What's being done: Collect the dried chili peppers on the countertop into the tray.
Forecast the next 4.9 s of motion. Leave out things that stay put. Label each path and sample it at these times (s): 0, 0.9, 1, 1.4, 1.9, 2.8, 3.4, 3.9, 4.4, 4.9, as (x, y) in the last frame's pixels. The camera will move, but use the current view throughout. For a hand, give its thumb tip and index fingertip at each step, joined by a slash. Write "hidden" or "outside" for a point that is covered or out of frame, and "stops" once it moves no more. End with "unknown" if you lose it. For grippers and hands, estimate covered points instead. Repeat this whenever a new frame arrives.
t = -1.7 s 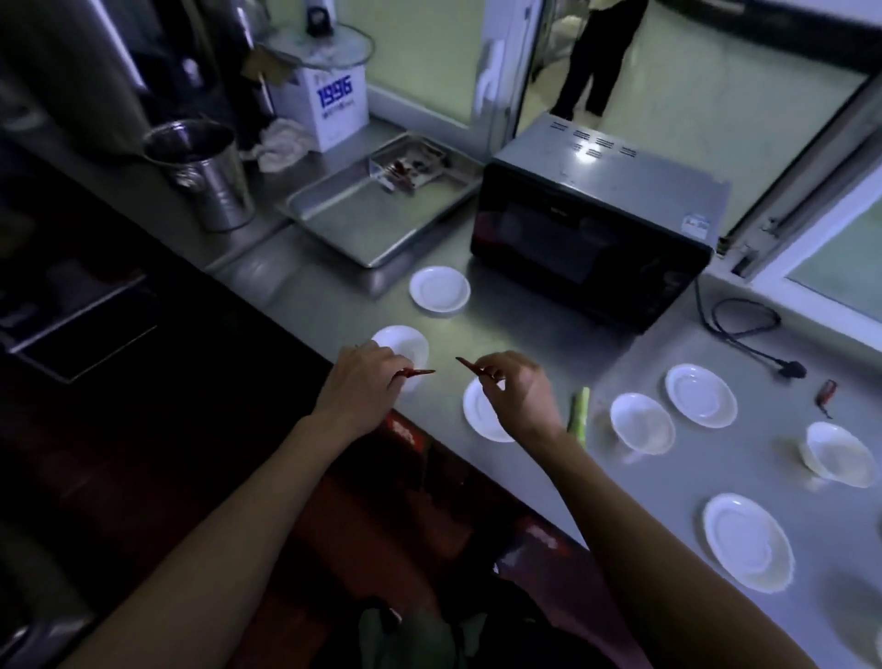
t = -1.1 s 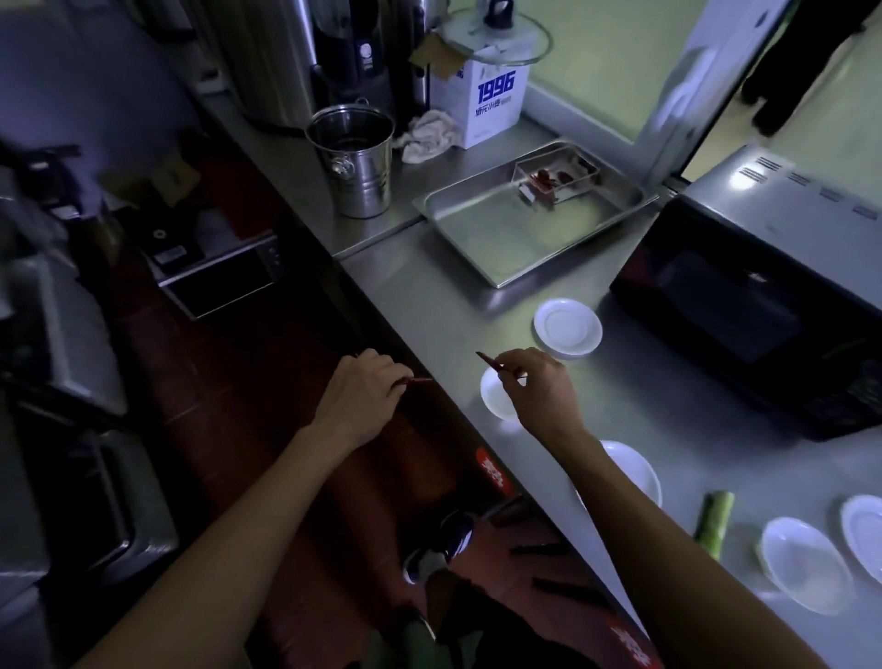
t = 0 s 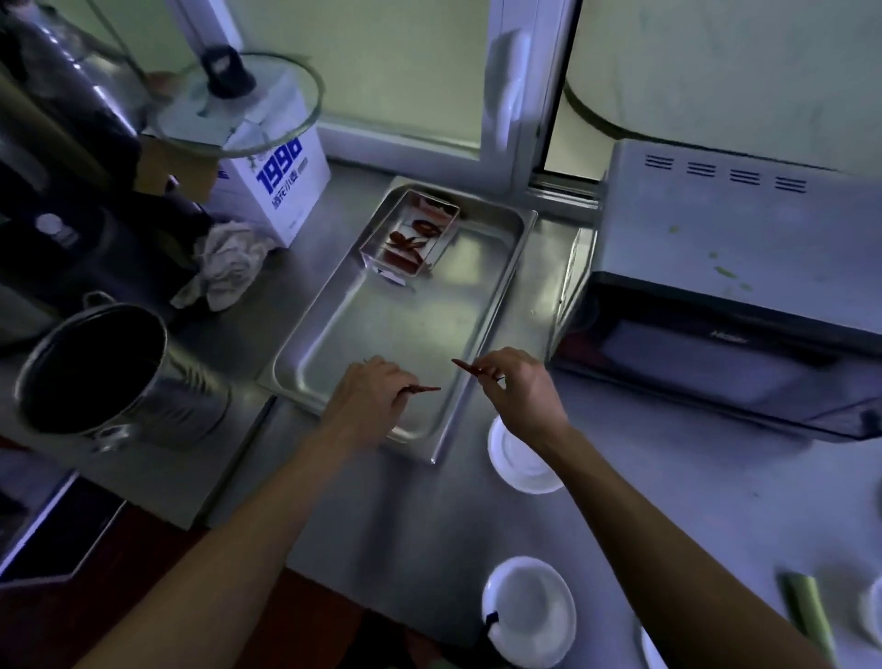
dried red chili pepper: (418, 389) (419, 234) (420, 237) (422, 235) (392, 225) hidden hidden hidden hidden hidden
dried red chili pepper: (470, 368) (450, 253) (450, 250) (447, 239) (414, 215) hidden hidden hidden hidden hidden
left hand: (402, 397)/(410, 392) (409, 237)/(417, 233) (413, 239)/(419, 235) (409, 237)/(415, 231) (382, 237)/(389, 241) (450, 332)/(461, 313) (607, 608)/(627, 566) outside outside outside
right hand: (486, 377)/(476, 370) (456, 262)/(453, 252) (456, 257)/(454, 248) (452, 247)/(450, 238) (421, 221)/(417, 213) (495, 361)/(504, 344) outside outside outside outside

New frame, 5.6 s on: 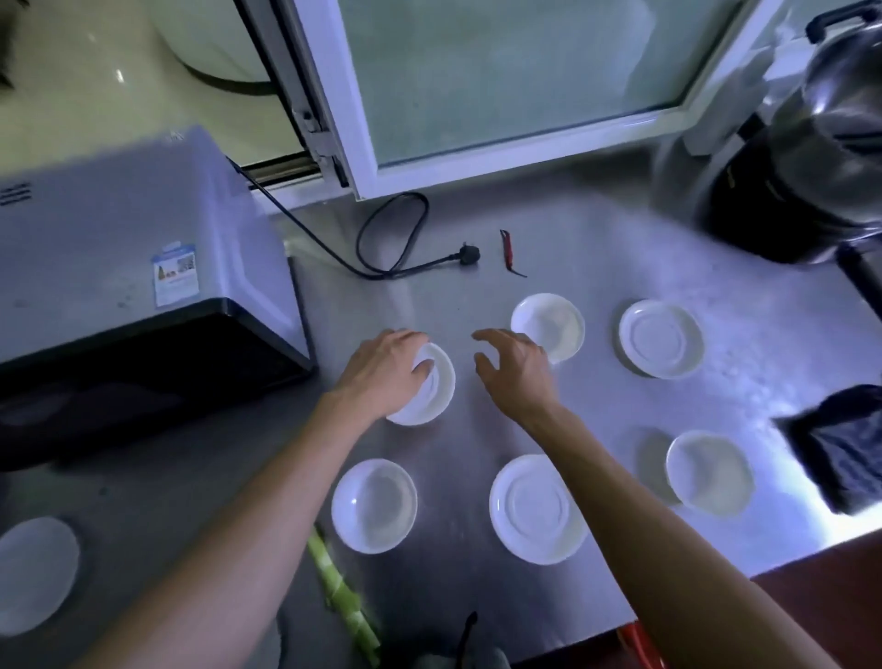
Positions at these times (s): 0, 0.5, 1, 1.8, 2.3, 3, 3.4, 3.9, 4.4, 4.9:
dried red chili pepper with stem: (507, 250) (507, 250) (507, 242) (460, 316) (274, 499) outside outside outside outside outside
left hand: (427, 358)/(426, 340) (471, 291)/(467, 276) (466, 293)/(465, 286) (419, 350)/(417, 331) (205, 588)/(203, 547) outside outside outside outside outside
right hand: (482, 357)/(477, 338) (525, 266)/(521, 256) (513, 252)/(513, 246) (471, 323)/(463, 315) (285, 510)/(261, 507) outside outside outside outside outside

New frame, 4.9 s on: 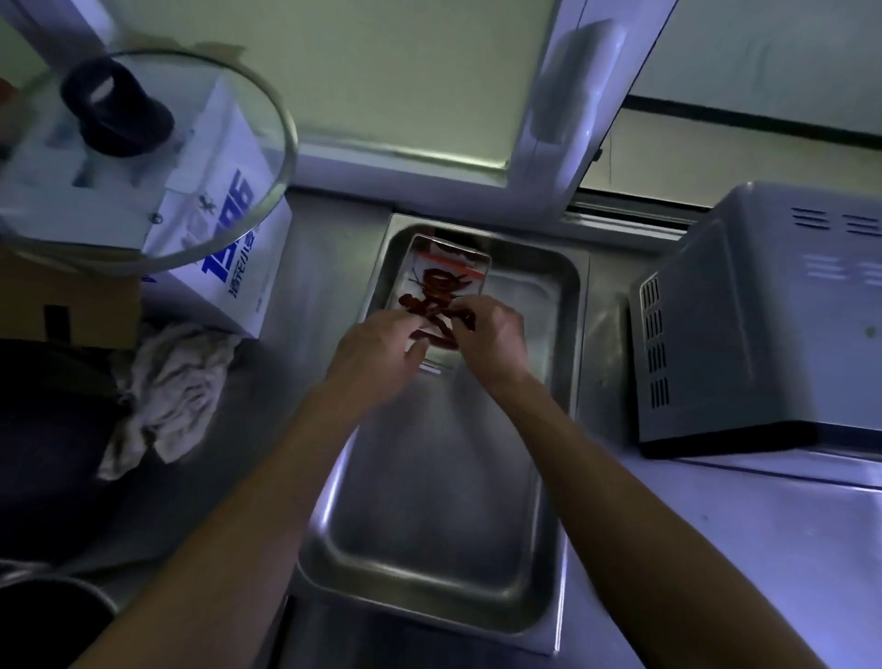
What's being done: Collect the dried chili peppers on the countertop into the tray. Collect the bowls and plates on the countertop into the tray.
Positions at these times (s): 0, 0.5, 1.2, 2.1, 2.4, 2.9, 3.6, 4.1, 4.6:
dried red chili pepper with stem: (455, 314) (431, 306) hidden hidden hidden hidden hidden hidden hidden
left hand: (424, 341)/(425, 323) (394, 350)/(402, 336) (549, 509)/(553, 482) outside outside outside outside outside outside
right hand: (460, 321)/(450, 311) (446, 318)/(435, 310) (602, 530)/(595, 504) outside outside outside outside outside outside

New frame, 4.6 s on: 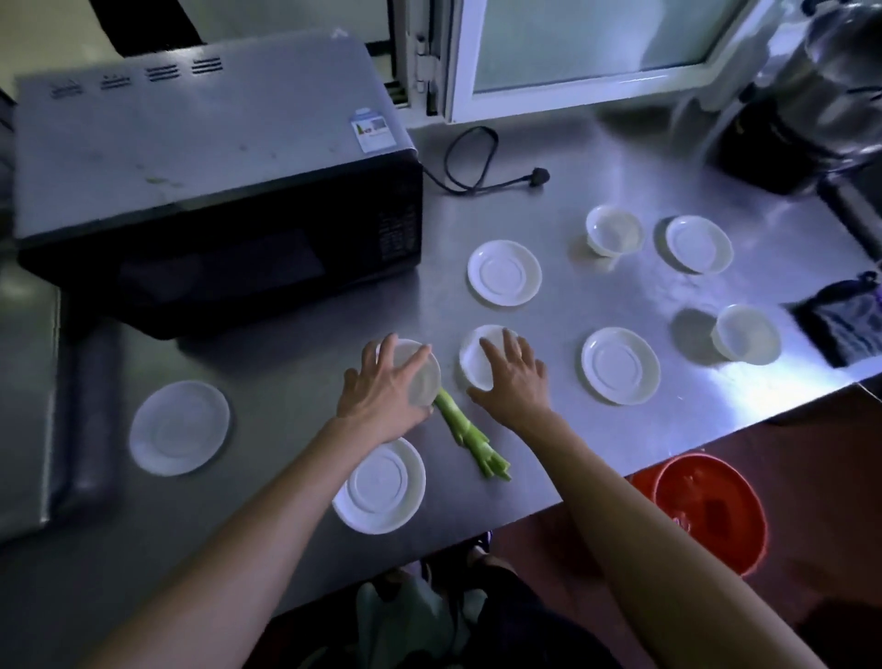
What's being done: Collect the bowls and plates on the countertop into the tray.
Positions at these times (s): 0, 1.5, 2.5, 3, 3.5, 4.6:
small white bowl: (412, 374) (71, 653) outside outside outside outside
small white bowl: (489, 357) (167, 544) outside outside outside outside
left hand: (431, 406)/(425, 341) outside/(19, 642) outside outside outside outside
right hand: (470, 387)/(488, 337) (149, 615)/(115, 526) outside outside outside outside

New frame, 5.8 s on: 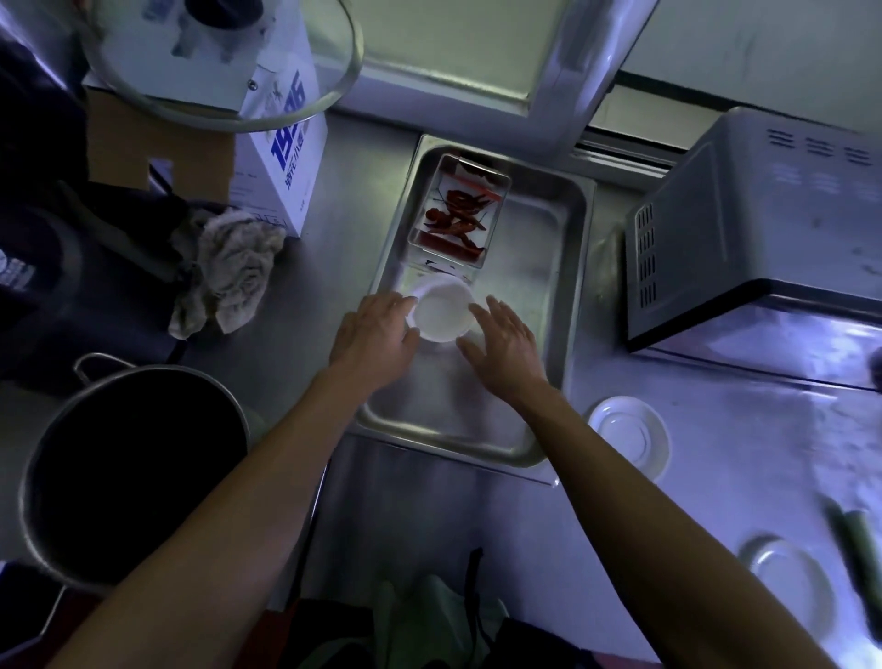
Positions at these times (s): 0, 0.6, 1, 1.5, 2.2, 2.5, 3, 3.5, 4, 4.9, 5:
left hand: (410, 334)/(410, 303) (586, 449)/(585, 413) (776, 611)/(771, 563) outside outside outside outside outside outside outside outside
right hand: (461, 340)/(474, 306) (658, 469)/(660, 438) outside/(873, 627) outside outside outside outside outside outside outside outside

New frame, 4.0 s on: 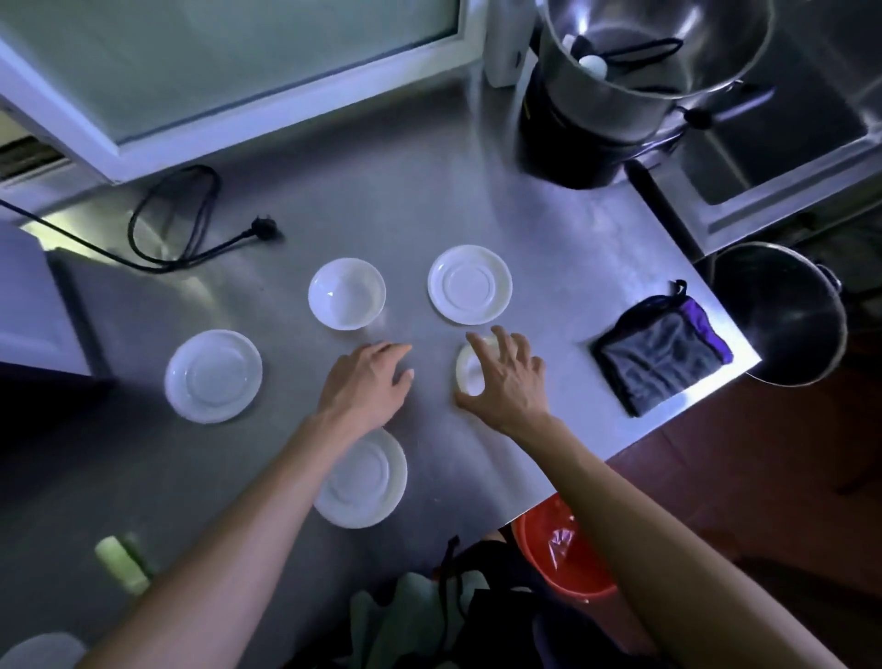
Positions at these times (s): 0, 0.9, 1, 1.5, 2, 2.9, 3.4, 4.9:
small white bowl: (485, 368) (433, 276) (431, 272) (394, 287) (271, 399) outside outside outside
small white bowl: (346, 294) (356, 291) (354, 292) (308, 337) (179, 510) outside outside outside
left hand: (408, 368)/(406, 343) (388, 313)/(362, 255) (387, 311)/(361, 257) (350, 353)/(307, 294) (227, 513)/(147, 466) outside outside outside
right hand: (458, 393)/(474, 333) (405, 295)/(413, 236) (403, 291)/(412, 232) (372, 319)/(367, 252) (250, 461)/(215, 385) outside outside outside

